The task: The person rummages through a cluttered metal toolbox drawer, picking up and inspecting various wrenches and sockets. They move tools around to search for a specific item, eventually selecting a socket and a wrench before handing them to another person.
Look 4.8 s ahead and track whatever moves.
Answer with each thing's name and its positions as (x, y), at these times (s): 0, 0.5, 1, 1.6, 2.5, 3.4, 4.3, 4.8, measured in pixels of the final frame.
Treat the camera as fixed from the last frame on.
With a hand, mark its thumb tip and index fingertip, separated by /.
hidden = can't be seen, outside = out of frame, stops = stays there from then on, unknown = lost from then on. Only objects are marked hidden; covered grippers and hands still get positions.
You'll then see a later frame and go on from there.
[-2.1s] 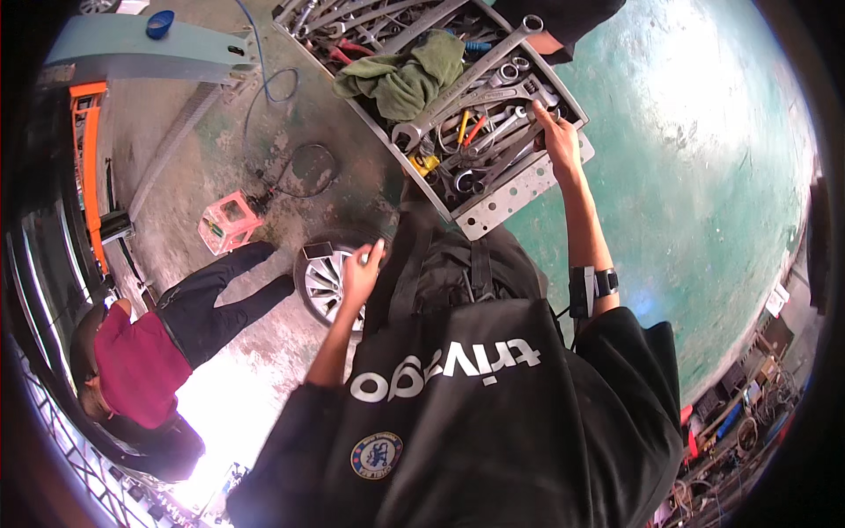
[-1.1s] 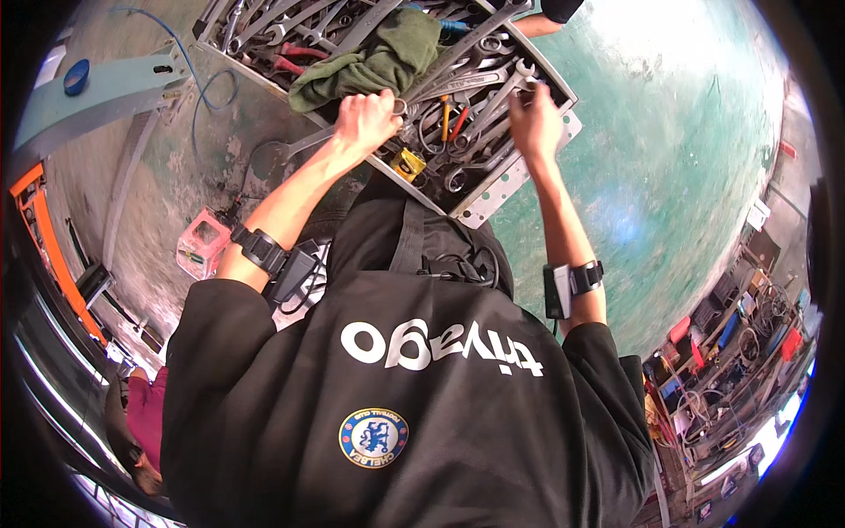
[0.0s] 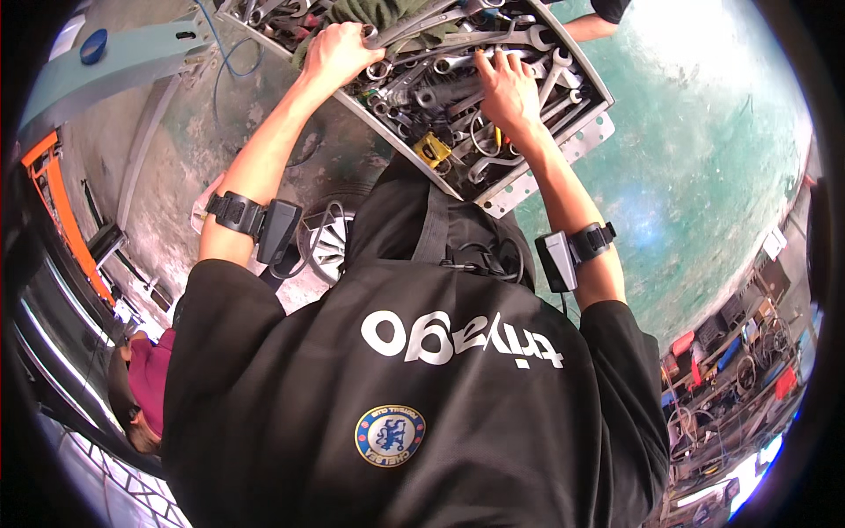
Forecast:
very long combination wrench: (425, 20) (421, 16) (416, 20) (420, 18) (421, 10) (438, 7) outside outside
large combination wrench: (456, 46) (445, 46) (452, 53) (452, 53) (452, 53) (452, 53) (523, 54) (573, 116)
silver combination wrench: hidden hidden hidden hidden hidden hidden (294, 148) (374, 107)
green rag: (383, 16) (358, 28) (381, 31) (392, 31) (402, 31) (408, 32) (428, 76) (499, 110)
gray work glove with yellow cuff: (446, 95) (446, 95) (446, 95) (504, 120) (515, 104) (515, 104) (515, 104) hidden
left hand: (381, 52)/(359, 46) (387, 51)/(363, 42) (385, 51)/(363, 41) (385, 50)/(364, 42) (380, 48)/(364, 42) (390, 50)/(371, 44) (294, 123)/(311, 135) (332, 30)/(353, 54)
right hand: (494, 91)/(481, 52) (465, 85)/(455, 55) (485, 150)/(473, 131) (505, 150)/(523, 151) (435, 134)/(453, 103) (432, 166)/(428, 146) (422, 85)/(434, 65) (424, 153)/(420, 110)

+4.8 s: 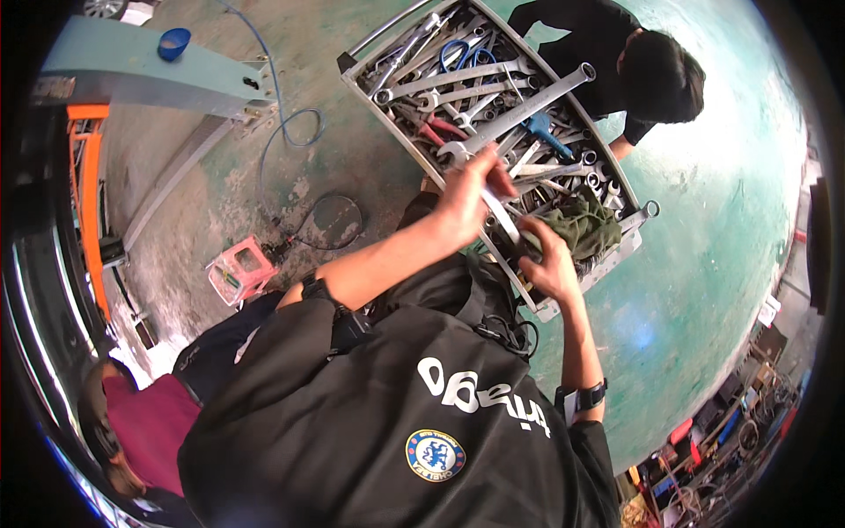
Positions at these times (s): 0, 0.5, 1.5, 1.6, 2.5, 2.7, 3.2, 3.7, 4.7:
very long combination wrench: (524, 111) (524, 111) (524, 111) (524, 111) (529, 107) (521, 100) (471, 54) (437, 26) (460, 36)
silver combination wrench: (499, 214) (577, 245) (564, 235) (564, 236) (565, 235) (562, 237) (560, 236) stops
left hand: (490, 142)/(501, 168) (488, 135)/(482, 118) (447, 130)/(435, 126) (455, 134)/(441, 128) (495, 147)/(502, 113) (480, 136)/(488, 115) (413, 97)/(413, 83) (392, 76)/(390, 63) (522, 147)/(496, 133)
right hand: (521, 257)/(523, 222) (560, 257)/(557, 265) (562, 235)/(555, 242) (562, 235)/(555, 242) (561, 237)/(555, 247) (561, 238)/(554, 246) (557, 234)/(550, 243) (557, 236)/(550, 246) (555, 230)/(547, 240)

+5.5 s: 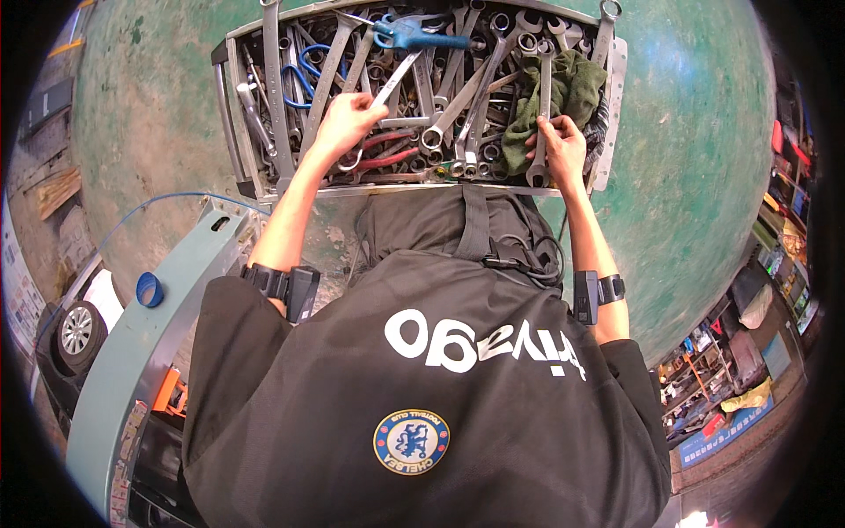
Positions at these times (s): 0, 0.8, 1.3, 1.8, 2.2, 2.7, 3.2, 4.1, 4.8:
blue air blow gun: (415, 34) (293, 107) stops
shiny combination wrench: (384, 95) (311, 127) (309, 128) (307, 129) (307, 129) (307, 129) hidden hidden hidden
large dull open-end wrench: (422, 82) (422, 82) (422, 82) (422, 82) (418, 59) (365, 109) (358, 95) stops
slim combination wrench: hidden hidden hidden hidden hidden hidden (489, 87) (489, 87) (477, 74)
left hand: (386, 110)/(377, 121) (323, 154)/(316, 168) (324, 106)/(313, 116) (437, 65)/(405, 66) (432, 72)/(402, 74) (377, 91)/(354, 97) (421, 105)/(404, 102) (446, 102)/(427, 106) (496, 110)/(479, 107)

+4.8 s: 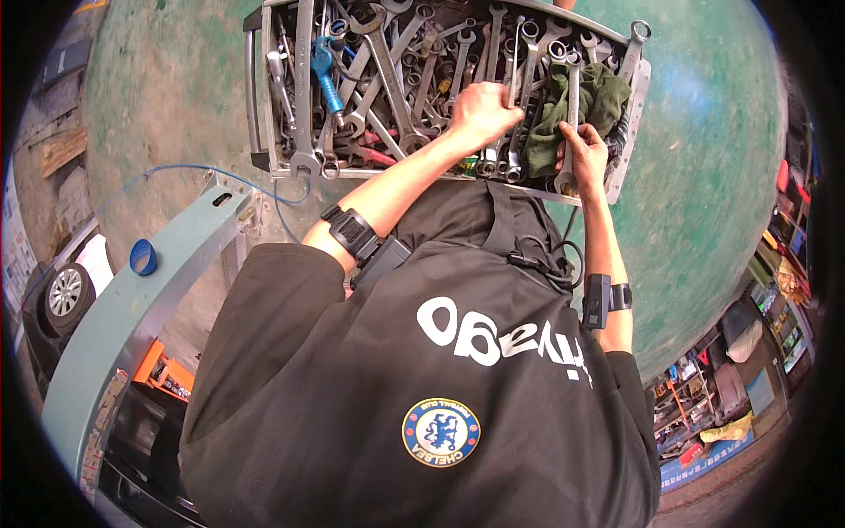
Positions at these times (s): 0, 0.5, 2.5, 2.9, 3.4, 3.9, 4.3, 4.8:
bright chrome combination wrench: hidden hidden (450, 77) (450, 67) (327, 54) (329, 63) stops
left hand: (522, 113)/(505, 108) (388, 104)/(390, 87) (352, 35)/(384, 54) (340, 26)/(367, 45) (347, 16)/(342, 20) (412, 51)/(406, 37) (410, 116)/(417, 99) (413, 105)/(414, 93)

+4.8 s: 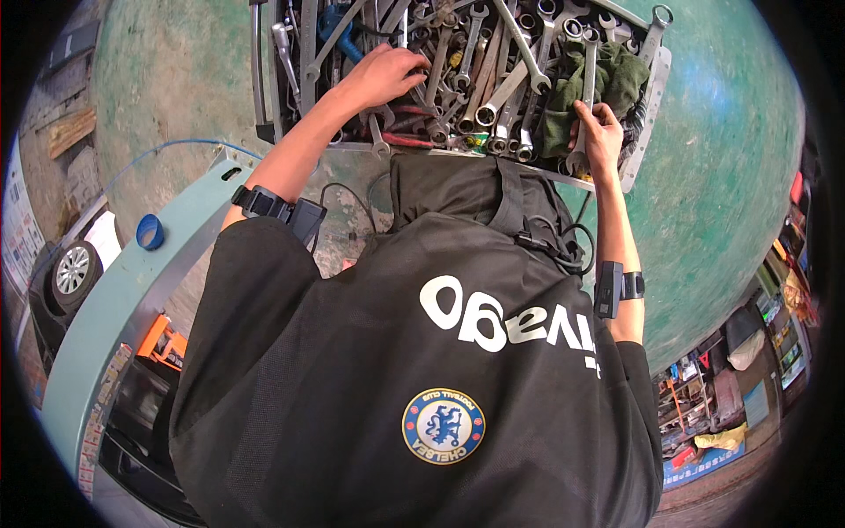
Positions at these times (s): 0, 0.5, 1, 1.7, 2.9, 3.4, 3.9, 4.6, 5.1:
silver combination wrench: (588, 103) (587, 103) (582, 131) (486, 106) hidden hidden hidden hidden hidden
medium steel wrench: hidden hidden hidden hidden (508, 72) (508, 72) (507, 75) (402, 90) (548, 146)
left hand: (422, 78)/(424, 66) (493, 48)/(467, 50) (522, 46)/(509, 56) (425, 54)/(417, 53) (468, 23)/(464, 34) (470, 78)/(455, 72) (491, 103)/(466, 92) (404, 114)/(381, 110) (526, 130)/(509, 130)
right hand: (577, 103)/(582, 116) (575, 103)/(581, 119) (573, 100)/(574, 106) (505, 148)/(508, 123) (530, 180)/(509, 155) (505, 169)/(484, 139) (508, 141)/(542, 134) (496, 139)/(508, 128) (552, 146)/(580, 133)

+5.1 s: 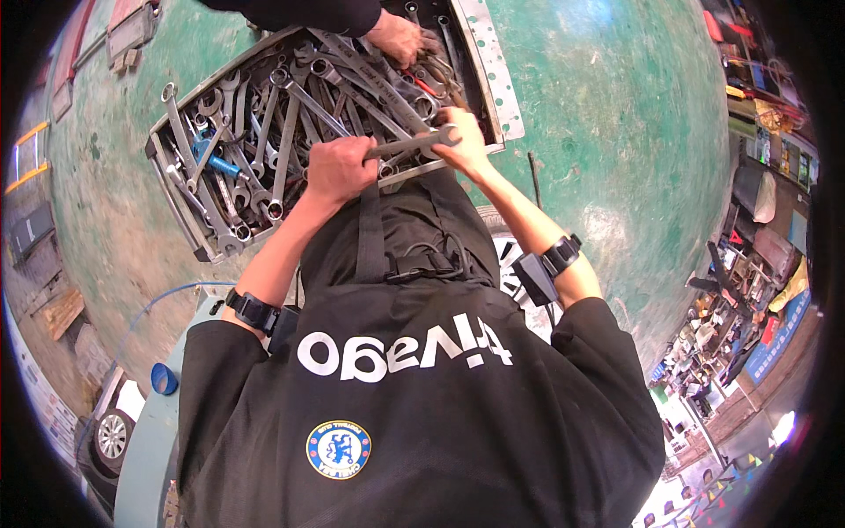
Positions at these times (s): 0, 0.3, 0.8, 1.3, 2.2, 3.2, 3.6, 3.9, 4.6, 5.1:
medium steel wrench: (403, 145) (391, 125) (363, 114) (331, 125) (347, 155) (434, 91) (427, 95) (405, 121) (361, 150) (449, 164)
long dark steel wrench: hidden hidden hidden hidden hidden (505, 134) (504, 129) (360, 128) hidden hidden
yellow tape measure: (453, 141) (453, 141) (453, 141) (463, 136) hidden (470, 130) (470, 130) (470, 130) (464, 103) (460, 88)
left hand: (375, 145)/(361, 155) (372, 142)/(365, 142) (348, 134)/(345, 111) (321, 147)/(317, 127) (337, 177)/(330, 162) (437, 120)/(429, 134) (444, 140)/(433, 157) (385, 168)/(379, 179) (357, 171)/(348, 162) (429, 157)/(440, 146)
right hand: (423, 143)/(442, 116) (407, 148)/(413, 130) (406, 173)/(399, 156) (461, 146)/(464, 125) (455, 125)/(451, 121) (564, 93)/(547, 131) (557, 75)/(535, 117) (499, 72)/(480, 86) (467, 101)/(470, 80) (484, 120)/(480, 112)

